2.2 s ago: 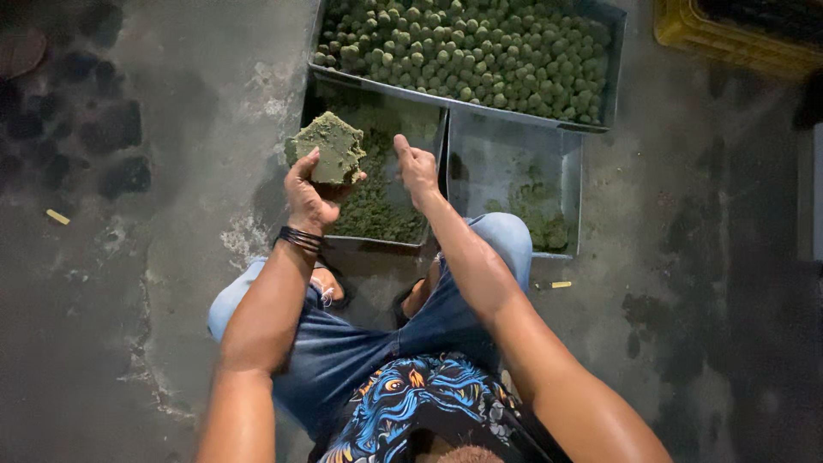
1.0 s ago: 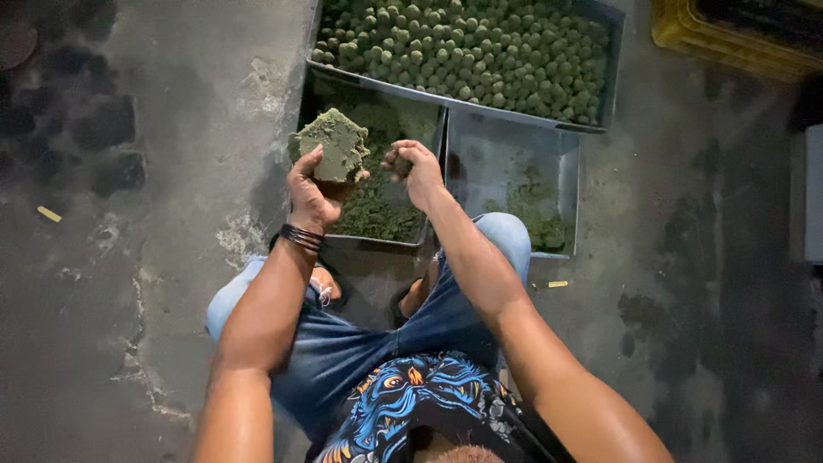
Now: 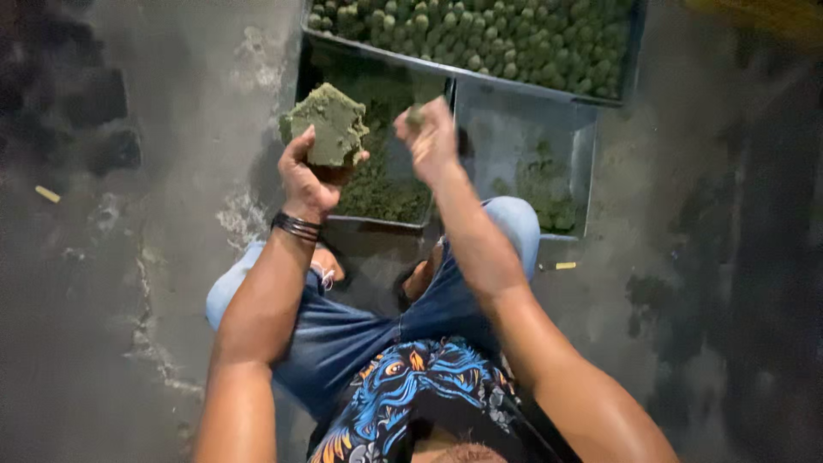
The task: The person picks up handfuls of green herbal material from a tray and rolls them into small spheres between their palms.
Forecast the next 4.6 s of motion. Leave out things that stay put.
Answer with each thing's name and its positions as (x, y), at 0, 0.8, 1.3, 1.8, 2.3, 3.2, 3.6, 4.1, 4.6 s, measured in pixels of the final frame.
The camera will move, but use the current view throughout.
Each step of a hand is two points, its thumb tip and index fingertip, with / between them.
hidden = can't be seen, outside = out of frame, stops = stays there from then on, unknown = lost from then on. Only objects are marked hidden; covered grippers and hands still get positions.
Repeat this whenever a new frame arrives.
large chunk of green herbal paste: (325, 126) (344, 128) (354, 136) (344, 141) (331, 130) stops
small green herbal paste ball: hidden hidden hidden (388, 136) (390, 129) hidden hidden (403, 144) (403, 143)
left hand: (308, 132)/(327, 115) (339, 139)/(350, 128) (355, 157)/(362, 126) (330, 144)/(355, 133) (318, 133)/(339, 119) stops
right hand: (438, 101)/(423, 112) (374, 148)/(383, 107) (386, 136)/(391, 112) (393, 131)/(389, 125) (393, 130)/(392, 123) (404, 117)/(406, 148) (397, 127)/(397, 138) (404, 121)/(399, 128) (401, 122)/(398, 125)

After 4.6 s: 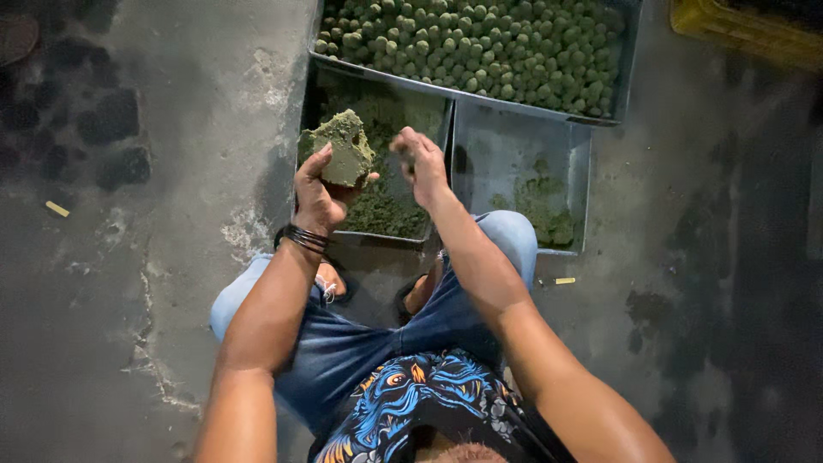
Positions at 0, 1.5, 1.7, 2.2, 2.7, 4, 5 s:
large chunk of green herbal paste: (338, 148) (334, 148) (334, 147) (324, 141) (334, 148) (351, 163) (343, 155)
small green herbal paste ball: hidden hidden hidden hidden hidden (395, 142) (402, 162)
left hand: (326, 149)/(344, 135) (322, 149)/(338, 138) (320, 146)/(338, 136) (305, 145)/(325, 126) (321, 151)/(336, 137) (333, 158)/(364, 146) (318, 149)/(349, 133)
right hand: (405, 136)/(401, 139) (406, 135)/(400, 140) (395, 137)/(396, 166) (380, 153)/(383, 173) (424, 123)/(419, 113) (404, 133)/(397, 124) (403, 142)/(405, 142)

